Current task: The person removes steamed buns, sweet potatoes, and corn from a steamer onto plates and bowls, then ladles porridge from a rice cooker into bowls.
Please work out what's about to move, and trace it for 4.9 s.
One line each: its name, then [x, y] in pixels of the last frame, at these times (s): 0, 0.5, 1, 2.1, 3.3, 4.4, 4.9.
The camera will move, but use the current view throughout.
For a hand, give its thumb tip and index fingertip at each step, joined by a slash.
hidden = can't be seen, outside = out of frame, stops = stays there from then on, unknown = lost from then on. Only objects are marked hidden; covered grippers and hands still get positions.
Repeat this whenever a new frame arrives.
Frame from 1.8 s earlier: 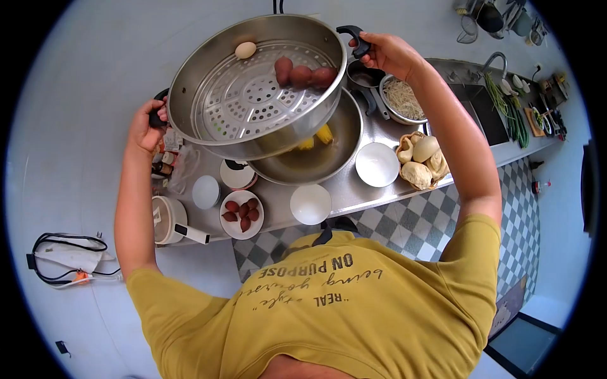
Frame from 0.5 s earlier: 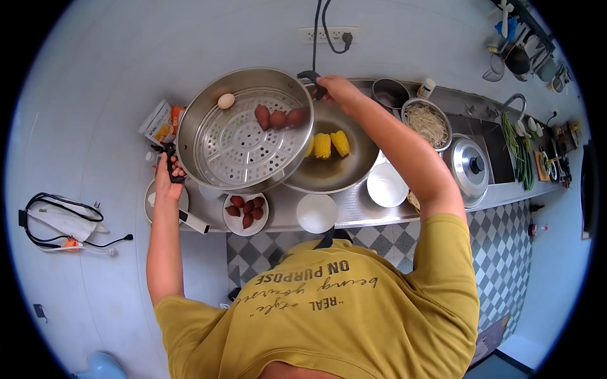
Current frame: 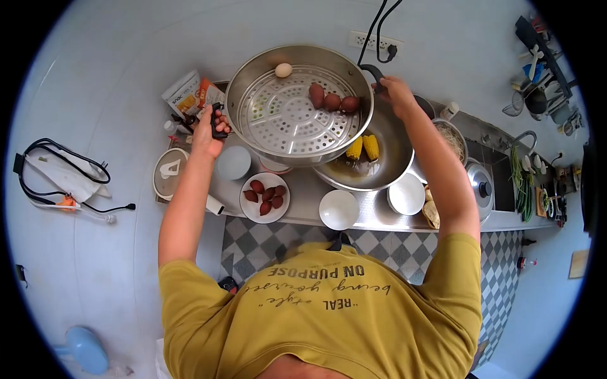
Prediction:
steel steamer tray with black handles: [299, 106] [296, 101] [295, 96] [293, 94] [285, 98] [293, 96] [293, 96]
piece of yellow corn cob: [371, 146] [371, 146] [371, 146] [370, 147] [280, 209] [274, 210] [274, 210]
left hand: [208, 105]/[216, 113] [214, 93]/[219, 102] [216, 84]/[222, 92] [218, 81]/[222, 89] [219, 84]/[223, 93] stops
right hand: [381, 79]/[374, 79] [374, 83]/[370, 82] [380, 129]/[386, 116] [370, 146]/[371, 128] [278, 207]/[291, 199] [355, 157]/[355, 124] [354, 145]/[360, 126]

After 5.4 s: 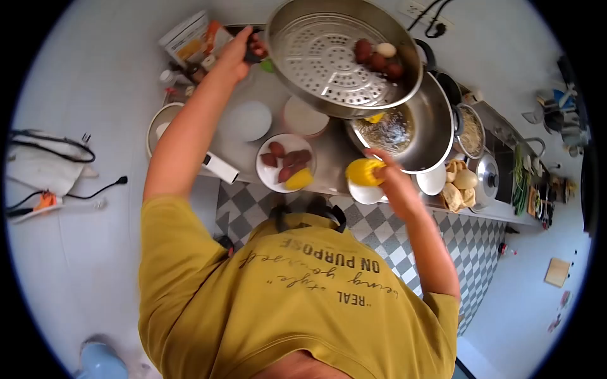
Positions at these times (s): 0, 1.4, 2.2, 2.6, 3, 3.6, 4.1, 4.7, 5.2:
steel steamer tray with black handles: [342, 55] [373, 69] [417, 106] [415, 106] [418, 98] [332, 71] [303, 67] [346, 84] [350, 80]
piece of yellow corn cob: [364, 171] [271, 174] stops
piece of yellow corn cob: [376, 117] hidden hidden hidden hidden hidden [372, 110] [386, 91] [349, 112]
left hand: [249, 28]/[252, 36] [280, 28]/[285, 39] [340, 56]/[343, 68] [342, 56]/[345, 68] [334, 41]/[337, 55] [195, 62]/[205, 71] [174, 86]/[184, 93] [234, 69]/[244, 79] [253, 53]/[261, 56]
right hand: [377, 171]/[367, 154] [464, 99]/[450, 100] [483, 140]/[477, 138] [478, 138]/[472, 135] [485, 135]/[477, 131] [426, 94]/[421, 89] [375, 121]/[380, 93] [395, 111]/[401, 67] [455, 110]/[468, 114]

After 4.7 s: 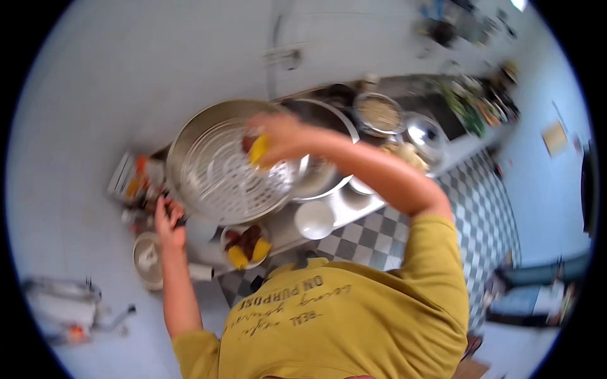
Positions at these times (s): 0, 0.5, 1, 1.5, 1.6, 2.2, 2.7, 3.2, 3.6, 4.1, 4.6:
steel steamer tray with black handles: [235, 163] [243, 151] [289, 140] [301, 137] [300, 136] [301, 138] [301, 137] [300, 138] [301, 137] [301, 138] [297, 142]
piece of yellow corn cob: [259, 150] [265, 176] [309, 172] [326, 170] [326, 168] [328, 168] [328, 169] [325, 171] stops
left hand: [159, 198]/[168, 201] [169, 177]/[176, 176] [207, 147]/[213, 147] [222, 136]/[228, 143] [222, 136]/[228, 143] [222, 143]/[230, 149] [222, 142]/[229, 148] [222, 136]/[228, 143] [223, 136]/[227, 143] [216, 148]/[217, 141] [211, 205]/[199, 196]
right hand: [264, 163]/[252, 128] [332, 115]/[348, 108] [362, 128]/[362, 126] [377, 117]/[371, 120] [376, 117]/[370, 121] [374, 113]/[368, 116] [374, 116]/[369, 120] [374, 119]/[370, 124] [376, 120]/[372, 124] [385, 130]/[384, 131] [436, 159]/[440, 156]

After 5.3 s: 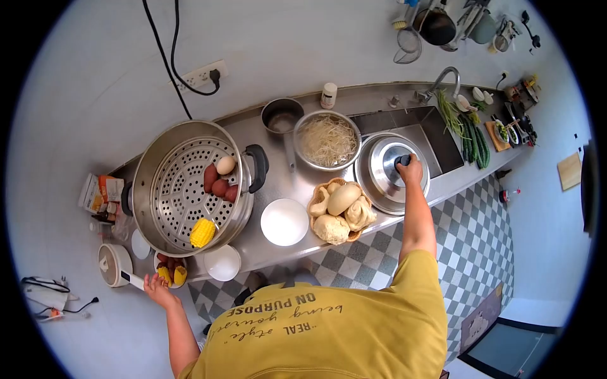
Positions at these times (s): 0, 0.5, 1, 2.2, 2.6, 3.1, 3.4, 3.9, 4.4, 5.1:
domed steel lid with black knob: [393, 171] [400, 137] [170, 191] [179, 184] stops
left hand: [157, 281]/[146, 274] [155, 268]/[146, 264] [149, 309]/[141, 304] [176, 284]/[175, 277] [180, 290]/[184, 287] [301, 303]/[303, 299] [373, 285]/[374, 281] [478, 235]/[477, 235] [506, 208]/[505, 208] [513, 155]/[512, 156]
right hand: [399, 165]/[410, 155] [425, 125]/[438, 108] [140, 185]/[137, 155] [284, 312]/[282, 306] [320, 325]/[323, 318] [364, 328]/[362, 321] [395, 303]/[392, 301] [443, 288]/[441, 285] [478, 264]/[476, 264] [520, 177]/[518, 177]

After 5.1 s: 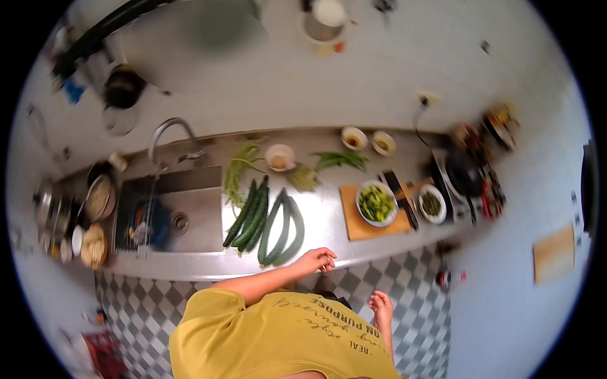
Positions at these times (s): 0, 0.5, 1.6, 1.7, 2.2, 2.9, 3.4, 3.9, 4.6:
long steel ladle: [156, 61] [156, 61] [156, 61] [156, 61] [156, 61] [156, 61] [156, 61] [156, 65] [165, 86]
left hand: [329, 260]/[334, 259] [262, 275]/[263, 266] [95, 326]/[96, 323] [94, 322]/[94, 319] [76, 284]/[78, 281] [77, 268]/[78, 265] [78, 262]/[80, 260] stops
right hand: [376, 296]/[376, 293] [318, 202]/[311, 197] [78, 255]/[78, 254] [67, 243]/[67, 243] [86, 186]/[86, 180] [86, 98]/[94, 85] [94, 99]/[98, 89] [147, 60]/[159, 54] [159, 51]/[159, 51]

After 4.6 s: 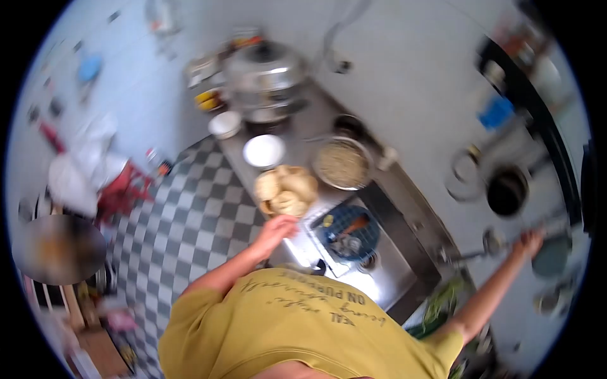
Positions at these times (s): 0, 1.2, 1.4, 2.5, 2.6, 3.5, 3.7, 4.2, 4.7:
long steel ladle: [512, 239] [92, 193] [81, 180] [221, 191] [228, 191] [224, 208] [193, 162] [73, 168] [47, 184]
empty white bowl: [225, 125] [225, 125] [225, 125] [226, 123] [225, 124] [266, 170] [204, 173] [77, 210] [50, 231]
left hand: [291, 225]/[296, 222] [97, 223]/[101, 218] [85, 209]/[90, 208] [219, 128]/[223, 130] [218, 130]/[223, 128] [260, 177]/[274, 146] [196, 158]/[206, 157] [69, 215]/[75, 214] [47, 236]/[50, 235]
right hand: [539, 229]/[537, 224] [90, 217]/[93, 220] [82, 199]/[83, 200] [203, 205]/[203, 209] [210, 204]/[209, 209] [198, 209]/[197, 213] [174, 182]/[175, 188] [75, 185]/[76, 183] [50, 185]/[51, 186]

